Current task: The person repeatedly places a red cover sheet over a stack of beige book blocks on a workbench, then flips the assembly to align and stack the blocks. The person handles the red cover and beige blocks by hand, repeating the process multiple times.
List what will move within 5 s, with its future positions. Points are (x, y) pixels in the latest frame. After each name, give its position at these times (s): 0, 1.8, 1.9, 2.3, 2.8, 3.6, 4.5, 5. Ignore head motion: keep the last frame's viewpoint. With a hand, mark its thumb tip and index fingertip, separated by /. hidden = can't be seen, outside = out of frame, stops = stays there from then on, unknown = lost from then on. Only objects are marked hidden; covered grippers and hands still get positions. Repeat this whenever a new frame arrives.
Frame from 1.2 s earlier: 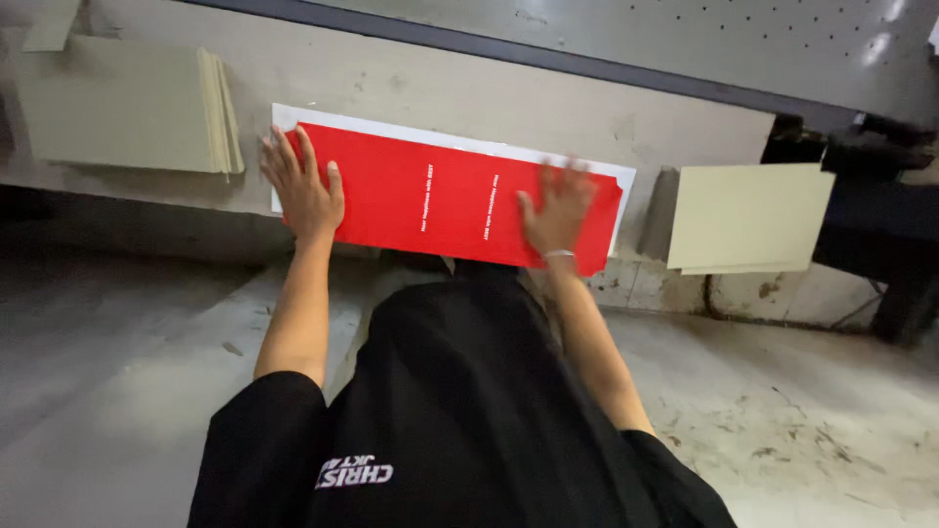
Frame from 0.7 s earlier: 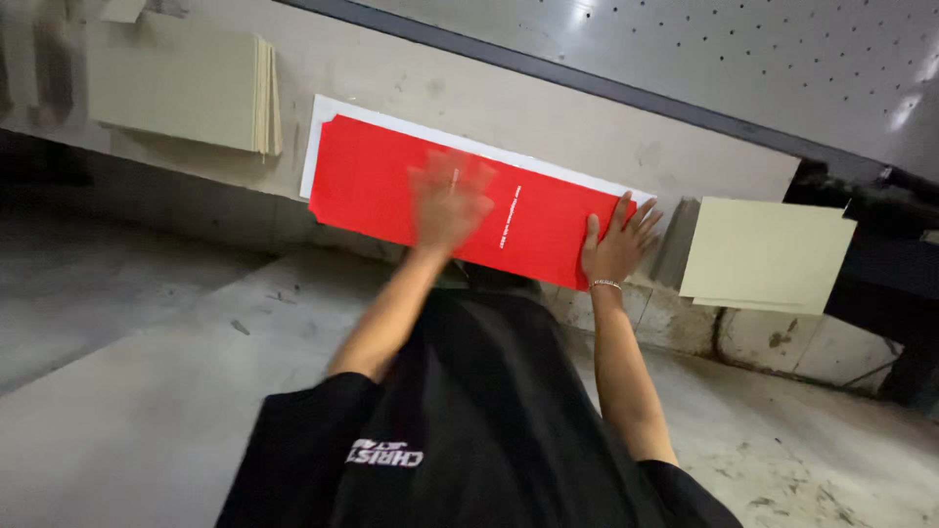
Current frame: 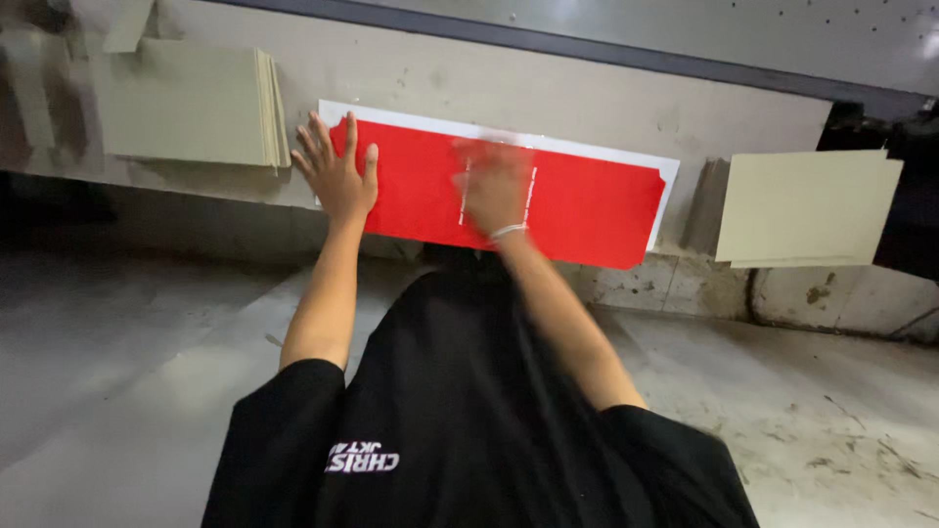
red cover sheet with boards attached: (491, 192) outside outside outside stops
large beige board: (807, 210) (807, 210) (807, 210) (807, 210) (819, 203) (552, 188) (589, 212) (591, 210)
large beige board: (183, 103) (183, 103) (183, 103) (183, 103) (183, 103) (183, 103) (275, 143) (402, 181)
left hand: (376, 144)/(351, 111) outside unknown
right hand: (458, 177)/(463, 148) (776, 0)/outside outside (682, 144)/(679, 147) (742, 229)/(770, 203) (577, 222)/(554, 205) (570, 254)/(556, 221) (553, 260)/(557, 217)

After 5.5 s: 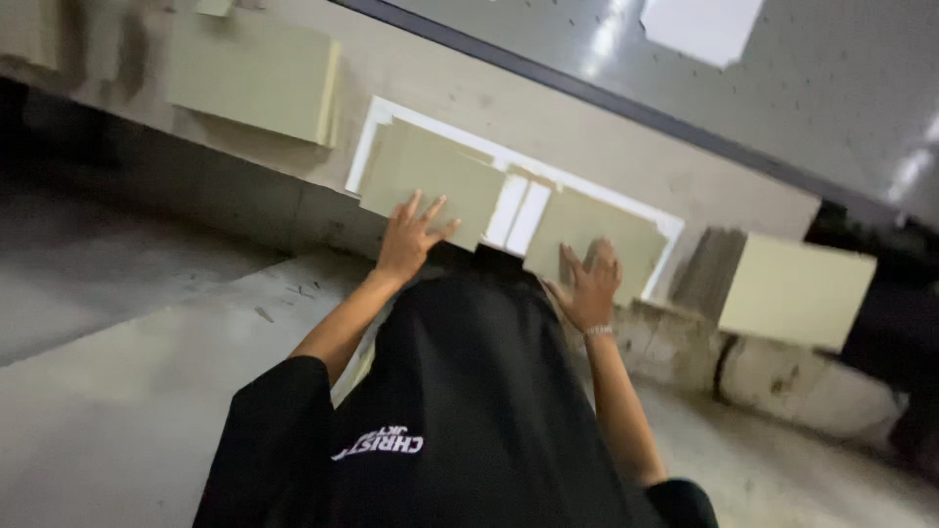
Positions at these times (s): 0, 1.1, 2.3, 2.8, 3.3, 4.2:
stack of narrow beige strips: (107, 41) (12, 4) outside (527, 126) (595, 142) (575, 142)
narrow beige spine strip: hidden hidden (41, 5) (525, 107) (584, 123) (516, 205)
left hand: (432, 230)/(457, 223) (106, 66)/(128, 98) (63, 72)/(79, 77) (486, 115)/(478, 118) (557, 143)/(563, 113) (507, 243)/(510, 211)
right hand: (541, 279)/(563, 243) (100, 6)/outside outside (555, 138)/(554, 155) (596, 160)/(628, 135) (550, 245)/(567, 215)

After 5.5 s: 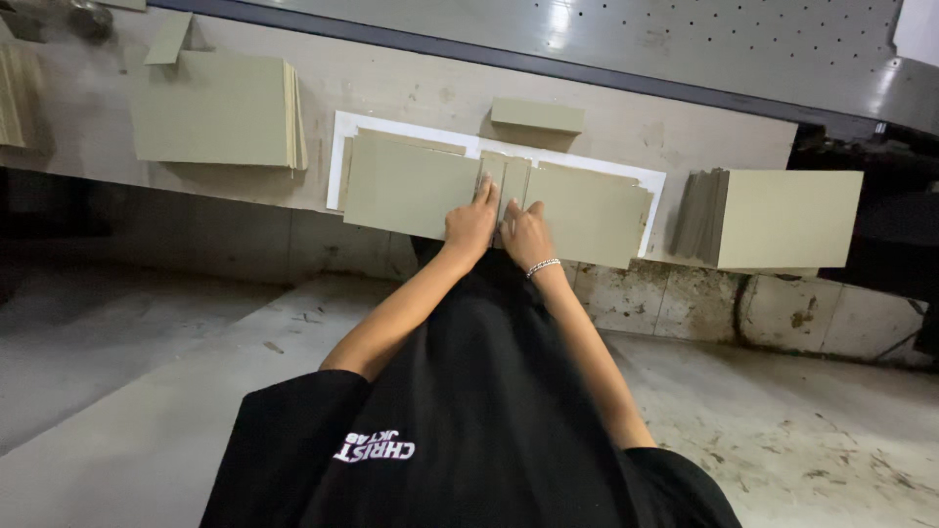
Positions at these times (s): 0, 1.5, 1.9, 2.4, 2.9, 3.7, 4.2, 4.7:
red cover sheet with white back: (918, 29) (918, 29) (918, 29) (918, 29) (918, 29) outside (833, 16) (691, 98)
narrow beige spine strip: (490, 179) (487, 204) stops
narrow beige spine strip: (514, 188) (510, 208) stops
left hand: (477, 223)/(492, 186) (462, 205)/(460, 174) (494, 204)/(498, 170) (494, 189)/(489, 155) (432, 217)/(422, 219) (450, 185)/(441, 191) (567, 59)/(558, 44) (440, 62)/(439, 44)
right hand: (503, 225)/(510, 205) (534, 208)/(556, 176) (546, 212)/(570, 179) (539, 222)/(559, 183) (645, 74)/(698, 34) outside outside outside

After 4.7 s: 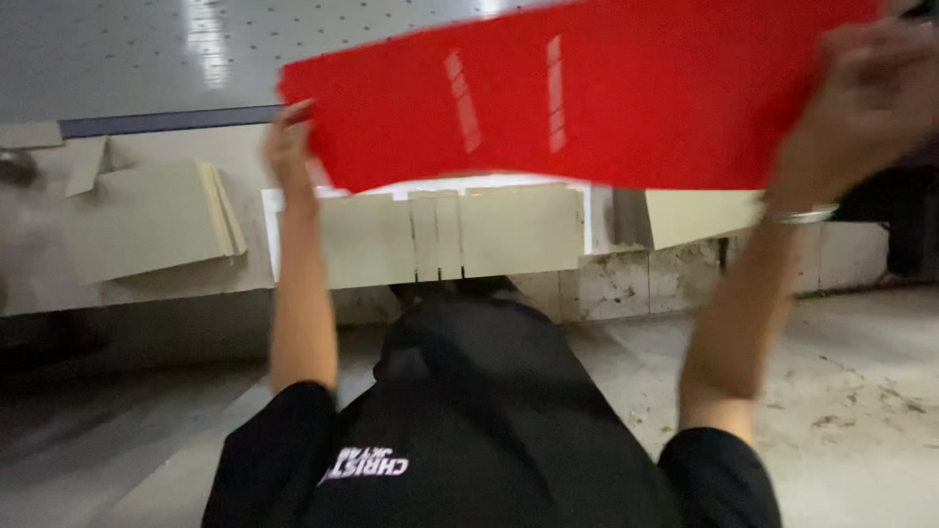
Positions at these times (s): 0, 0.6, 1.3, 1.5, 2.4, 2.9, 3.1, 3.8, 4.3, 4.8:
red cover sheet with white back: (543, 100) (427, 238) (428, 242) (427, 238) (421, 238) (424, 237) (427, 236) stops
left hand: (317, 120)/(312, 104) (251, 242)/(254, 219) (257, 243)/(259, 220) (263, 243)/(264, 218) (270, 242)/(273, 213) (269, 241)/(271, 211) (274, 237)/(273, 212) (331, 218)/(298, 189) stops
right hand: (856, 46)/(853, 60) (572, 220)/(573, 201) (574, 220)/(574, 199) (575, 219)/(574, 199) (572, 216)/(570, 196) (572, 218)/(570, 197) (572, 216)/(570, 196) (532, 212)/(543, 192) (484, 190)/(500, 166) (388, 249)/(388, 211)

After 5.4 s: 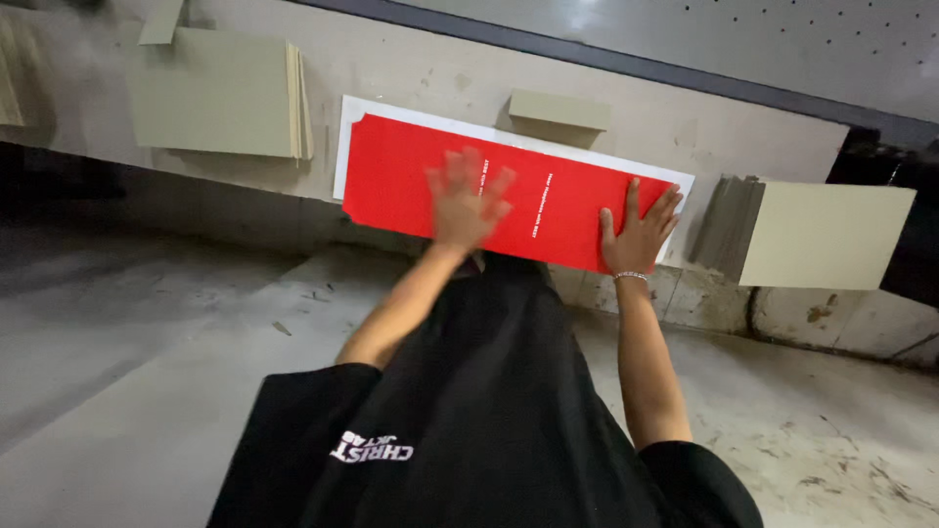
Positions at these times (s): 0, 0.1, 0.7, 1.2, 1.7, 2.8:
red cover sheet with white back: (509, 197) (509, 197) (509, 197) (509, 197) (515, 189) outside
left hand: (509, 209)/(511, 175) (458, 183)/(449, 148) (426, 177)/(410, 141) (478, 240)/(506, 233) (437, 192)/(451, 174) (427, 162)/(409, 146)
right hand: (601, 212)/(634, 181) (602, 212)/(633, 183) (572, 194)/(591, 168) (526, 247)/(512, 221) (613, 245)/(599, 222) (641, 202)/(627, 208)

